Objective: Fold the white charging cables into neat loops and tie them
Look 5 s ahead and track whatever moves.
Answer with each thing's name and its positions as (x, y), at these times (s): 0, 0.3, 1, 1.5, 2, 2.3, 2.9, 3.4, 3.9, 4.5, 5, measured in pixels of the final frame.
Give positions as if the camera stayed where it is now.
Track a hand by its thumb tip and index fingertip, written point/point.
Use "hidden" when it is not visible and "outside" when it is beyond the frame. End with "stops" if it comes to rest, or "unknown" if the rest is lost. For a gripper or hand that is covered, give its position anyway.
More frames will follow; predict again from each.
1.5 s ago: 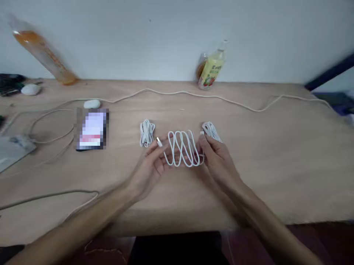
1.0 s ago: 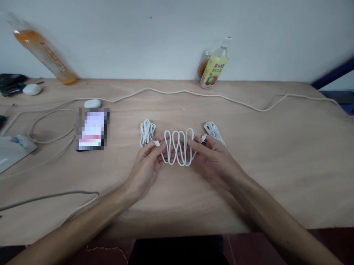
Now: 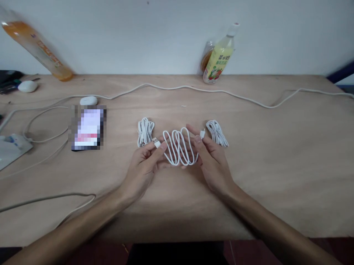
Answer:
white USB charging cable: (179, 146) (177, 148) (175, 147) (175, 149) (176, 151) (178, 153) stops
left hand: (174, 142)/(179, 140) (168, 140)/(166, 124) (170, 141)/(175, 137) (171, 141)/(176, 134) (171, 140)/(179, 137) (173, 142)/(183, 141) (173, 145)/(185, 142) (173, 146)/(185, 144) (174, 147)/(184, 145) (173, 146)/(184, 144) (172, 147)/(184, 147)
right hand: (192, 134)/(182, 126) (195, 133)/(180, 129) (194, 133)/(175, 140) (188, 138)/(176, 139) (189, 138)/(178, 144) (189, 139)/(181, 149) (190, 141)/(178, 148) stops

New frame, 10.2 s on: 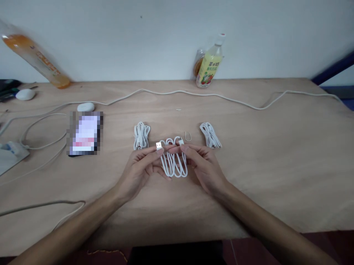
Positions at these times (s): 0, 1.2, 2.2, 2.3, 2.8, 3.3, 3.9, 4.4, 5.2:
left hand: (167, 149)/(177, 145) (163, 148)/(177, 142) (174, 154)/(163, 160) (176, 155)/(166, 159) (175, 155)/(167, 159) stops
right hand: (179, 145)/(169, 151) (185, 139)/(177, 148) (175, 149)/(175, 150) (175, 149)/(174, 149) (174, 151)/(172, 156) stops

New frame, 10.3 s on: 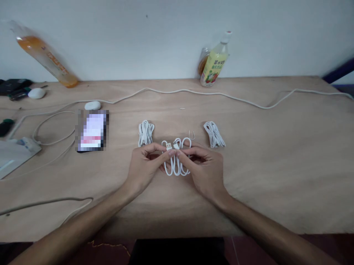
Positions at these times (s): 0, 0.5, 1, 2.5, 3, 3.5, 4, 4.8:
white USB charging cable: (176, 157) (176, 157) (177, 157) (177, 156) (178, 149) (177, 148) (175, 151) (170, 157)
left hand: (181, 153)/(171, 156) (181, 153)/(171, 156) (181, 152)/(171, 156) (180, 153)/(172, 153) (171, 144)/(166, 143) (176, 148)/(178, 151) (168, 140)/(175, 148) (173, 142)/(178, 160)
right hand: (177, 152)/(175, 156) (177, 151)/(175, 156) (177, 151)/(176, 155) (178, 148)/(177, 150) (188, 137)/(187, 142) (185, 140)/(189, 141) (183, 142)/(175, 138) (178, 146)/(169, 145)

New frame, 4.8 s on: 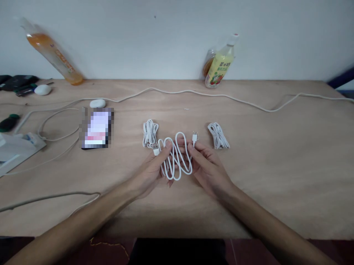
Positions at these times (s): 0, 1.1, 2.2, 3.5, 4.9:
white USB charging cable: (175, 156) (176, 150) (176, 153) (177, 153) (181, 149)
left hand: (179, 141)/(183, 159) (177, 141)/(185, 131) (186, 153)/(187, 137) (186, 152)/(189, 150) (173, 141)/(185, 146)
right hand: (185, 145)/(175, 144) (191, 137)/(177, 138) (186, 144)/(184, 163) (178, 153)/(174, 162) (183, 146)/(176, 150)

